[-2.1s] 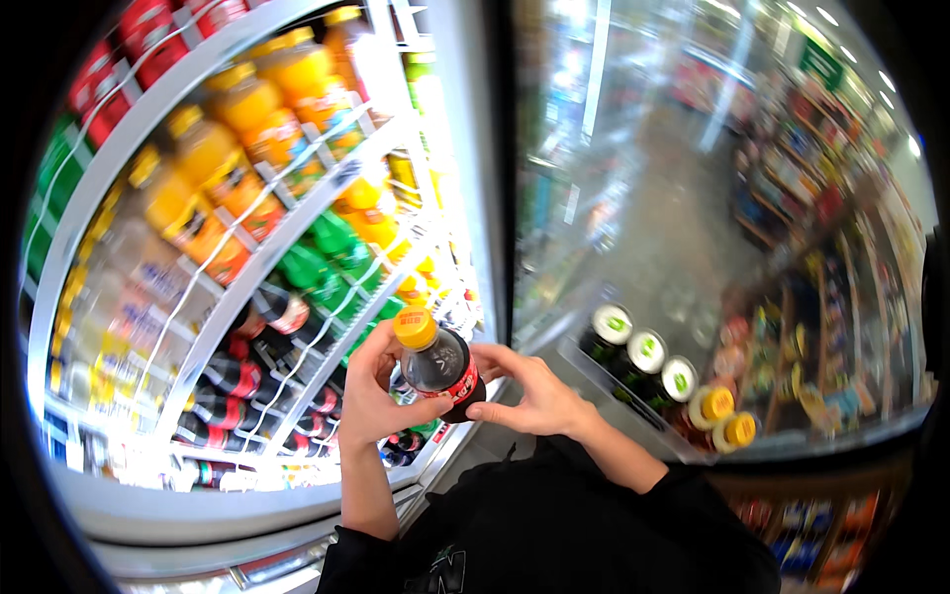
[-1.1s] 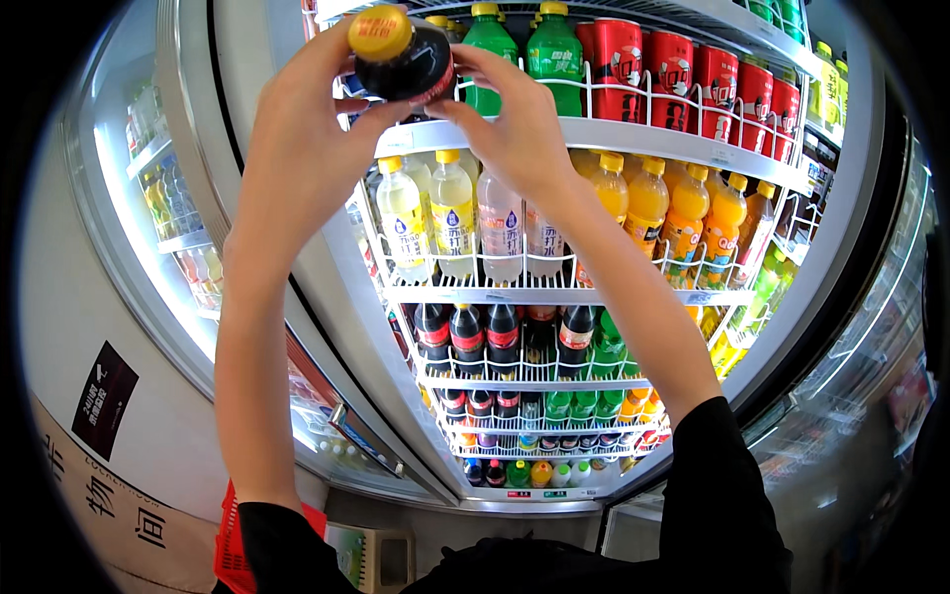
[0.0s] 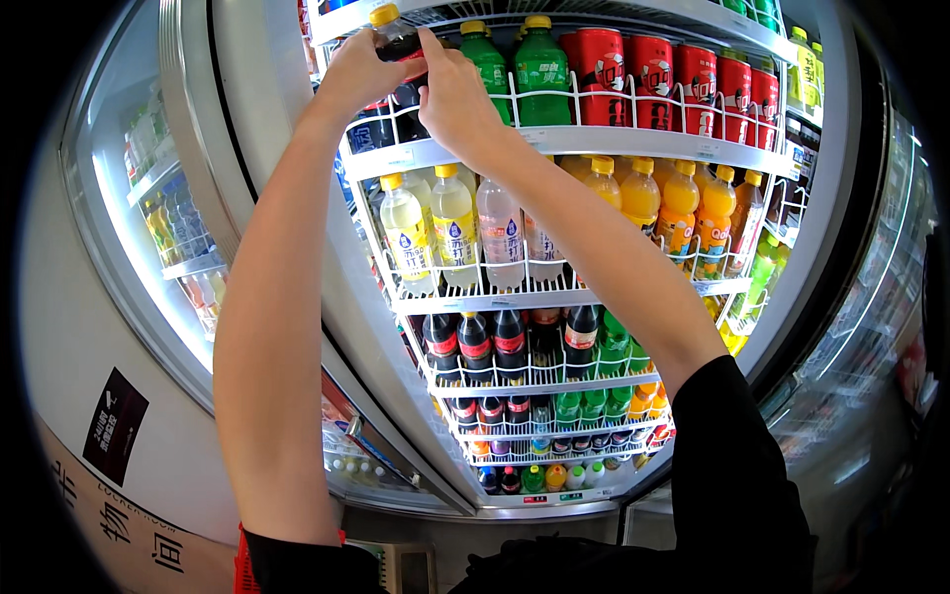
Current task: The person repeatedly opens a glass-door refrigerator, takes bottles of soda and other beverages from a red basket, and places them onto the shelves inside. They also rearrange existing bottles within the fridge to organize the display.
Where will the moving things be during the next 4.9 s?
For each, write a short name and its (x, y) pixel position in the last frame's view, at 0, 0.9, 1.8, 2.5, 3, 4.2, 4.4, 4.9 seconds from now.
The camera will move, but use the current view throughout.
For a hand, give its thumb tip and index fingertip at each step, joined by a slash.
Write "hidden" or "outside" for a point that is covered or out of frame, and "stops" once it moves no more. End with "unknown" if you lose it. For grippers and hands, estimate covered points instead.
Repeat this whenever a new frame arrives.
cola bottle with yellow cap: (401, 53) (415, 82) stops
yellow-label soda water bottle: (407, 235) (407, 235) (407, 235) (395, 236) (386, 247) (656, 413) (677, 422) (685, 479)
glass refrigerator door: (861, 356) (861, 356) (861, 356) (861, 356) (861, 356) (861, 356) (861, 356) (817, 546)
left hand: (420, 64)/(377, 44) (414, 89)/(392, 72) (419, 282)/(393, 271) (436, 289)/(402, 274) (450, 296)/(411, 271) (624, 384)/(673, 412) (653, 386)/(697, 422) (681, 435)/(706, 484)
right hand: (423, 93)/(423, 36) (407, 122)/(428, 76) (383, 211)/(379, 169) (370, 221)/(389, 169) (371, 261)/(367, 205) (649, 385)/(688, 329) (732, 405)/(773, 356) unknown

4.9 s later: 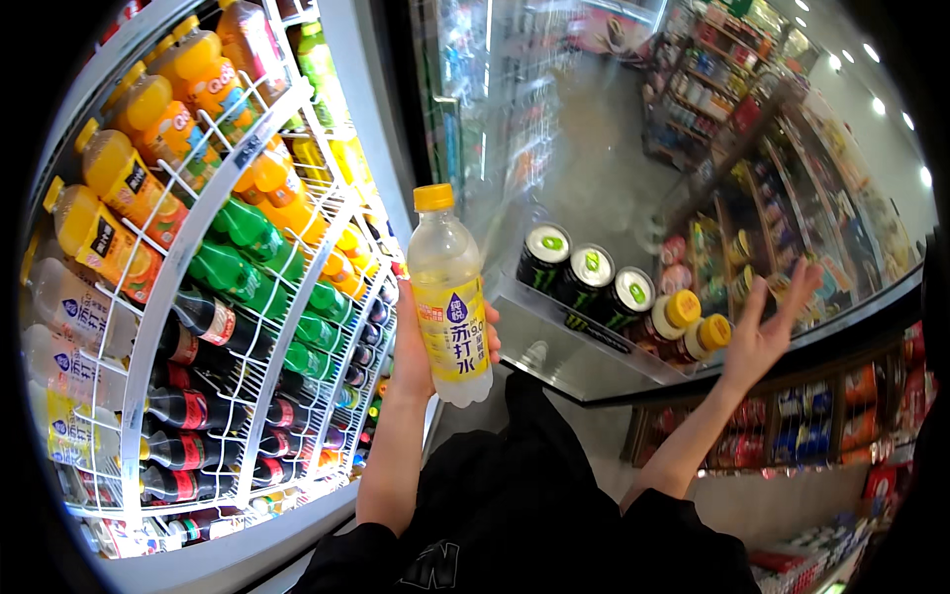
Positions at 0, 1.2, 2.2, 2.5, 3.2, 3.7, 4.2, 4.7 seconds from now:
yellow-label soda water bottle: (450, 301) (620, 557) outside outside outside outside outside outside
glass refrigerator door: (668, 193) (687, 276) (332, 447) (257, 393) (272, 372) stops
left hand: (390, 279)/(476, 279) (562, 565)/(623, 524) outside outside outside outside outside outside
right hand: (763, 279)/(805, 257) (782, 395)/(767, 387) outside (326, 584)/(343, 584) outside outside outside outside

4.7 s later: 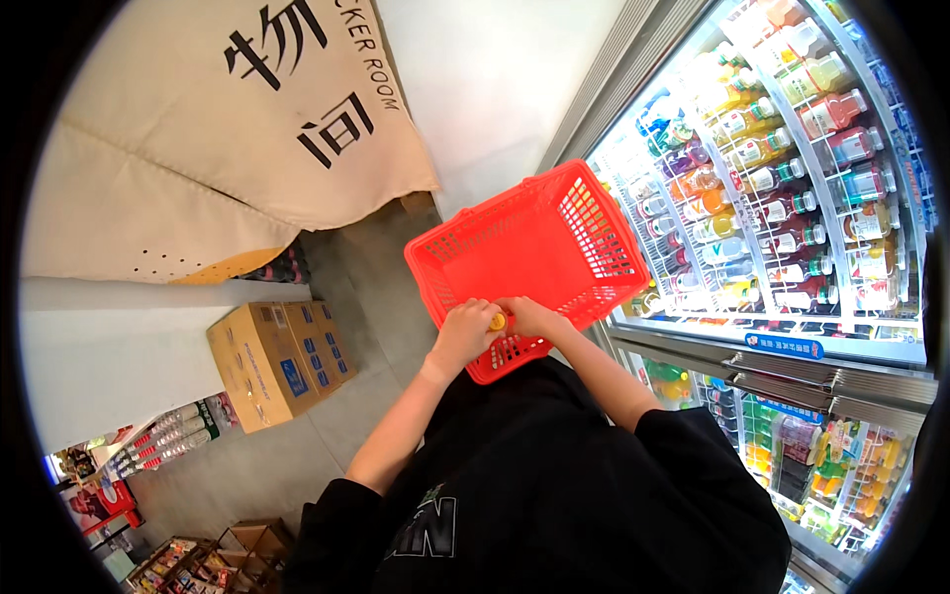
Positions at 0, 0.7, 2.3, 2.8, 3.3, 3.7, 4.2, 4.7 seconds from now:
right hand: (499, 335)/(491, 307) (515, 327)/(494, 315) (626, 236)/(623, 223) (712, 362)/(712, 344) (719, 459)/(718, 447) (760, 450)/(760, 438) (810, 374)/(801, 382) (812, 366)/(797, 393)

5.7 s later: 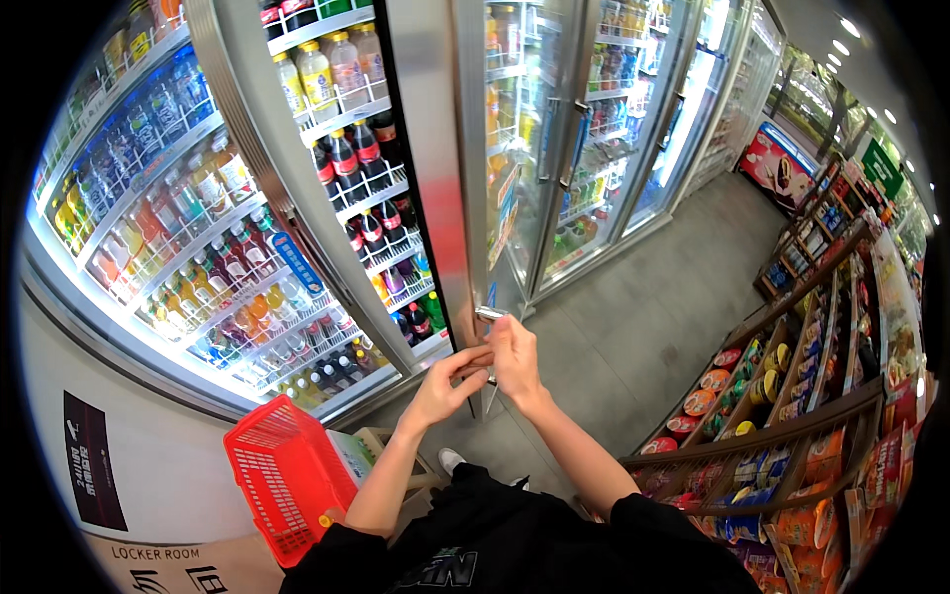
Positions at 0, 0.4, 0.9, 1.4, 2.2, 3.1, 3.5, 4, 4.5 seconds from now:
yellow-label soda water bottle: (291, 86) (291, 86) (291, 86) (291, 86) (291, 86) (291, 86) (291, 86) (283, 97) (274, 95)
glass refrigerator door: (497, 193) (628, 224) (682, 211) (694, 221) (667, 219) (589, 111) stops
left hand: (483, 373)/(490, 349) (579, 378)/(585, 349) (630, 372)/(642, 359) (569, 269)/(578, 240) (565, 251)/(578, 239) (409, 212)/(408, 206) (325, 124)/(315, 115) (281, 81)/(273, 61) (296, 82)/(270, 63)
right hand: (494, 316)/(489, 331) (660, 325)/(634, 342) (657, 316)/(677, 292) (657, 290)/(695, 284) (662, 295)/(691, 287) (423, 198)/(423, 185) (340, 139)/(334, 120) (304, 147)/(294, 115) (300, 150)/(297, 120)

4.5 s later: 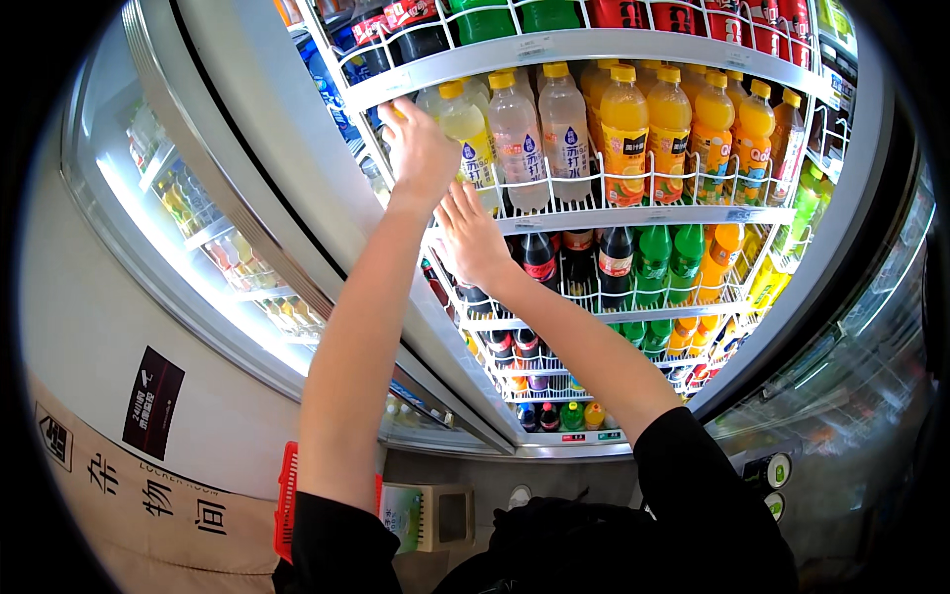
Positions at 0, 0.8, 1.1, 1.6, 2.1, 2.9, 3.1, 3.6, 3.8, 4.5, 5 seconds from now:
yellow-label soda water bottle: (407, 148) (411, 156) (415, 161) (512, 265) (592, 367) (602, 419) (585, 438) (540, 483) (527, 522) (490, 567) (425, 537)
glass refrigerator door: (839, 408) (839, 408) (839, 408) (839, 408) (839, 408) (839, 408) (839, 408) (792, 555) outside (760, 567) (648, 461)
left hand: (440, 135)/(399, 98) (399, 146)/(404, 109) (394, 142)/(399, 102) (504, 232)/(504, 172) (567, 373)/(597, 338) (590, 373)/(631, 398) (583, 398)/(613, 436) (539, 460)/(569, 474) (533, 505)/(556, 514) (492, 558)/(522, 555) (415, 523)/(451, 522)
right hand: (438, 237)/(438, 193) (432, 247)/(424, 194) (423, 254)/(418, 197) (483, 329)/(510, 244) (581, 417)/(575, 391) unknown

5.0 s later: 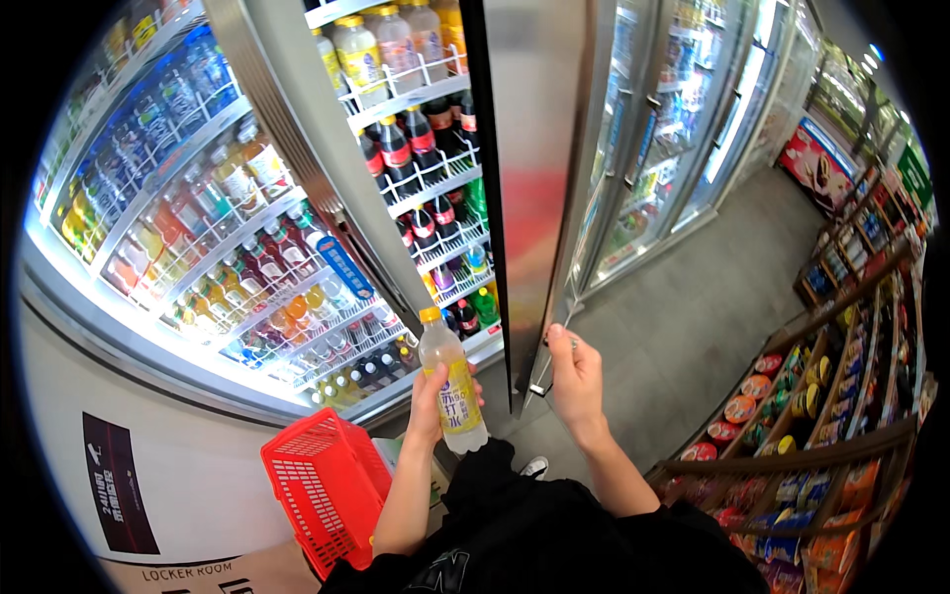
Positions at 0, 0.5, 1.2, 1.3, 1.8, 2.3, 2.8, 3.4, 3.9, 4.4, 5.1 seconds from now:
yellow-label soda water bottle: (451, 385) (386, 356) (363, 335) (357, 338) (339, 404) (351, 484) (338, 529) (367, 518) (396, 508) (392, 510) hidden
glass refrigerator door: (572, 186) (499, 176) (494, 112) (478, 165) stops
left hand: (437, 362)/(463, 354) (376, 340)/(398, 334) (358, 325)/(371, 319) (351, 329)/(362, 321) (333, 390)/(329, 392) (321, 494)/(301, 498) (323, 554)/(312, 555) (355, 522)/(348, 528) (389, 511)/(377, 517) (381, 528)/(370, 523) (350, 481)/(340, 473)
right hand: (554, 328)/(538, 348) (428, 283)/(437, 294) (384, 257)/(396, 229) (383, 268)/(402, 249) (388, 424)/(376, 431) (392, 494)/(372, 491) (376, 511)/(342, 505) (390, 506)/(377, 512) (395, 496)/(400, 510) (383, 503)/(388, 511) (365, 409)/(364, 411)

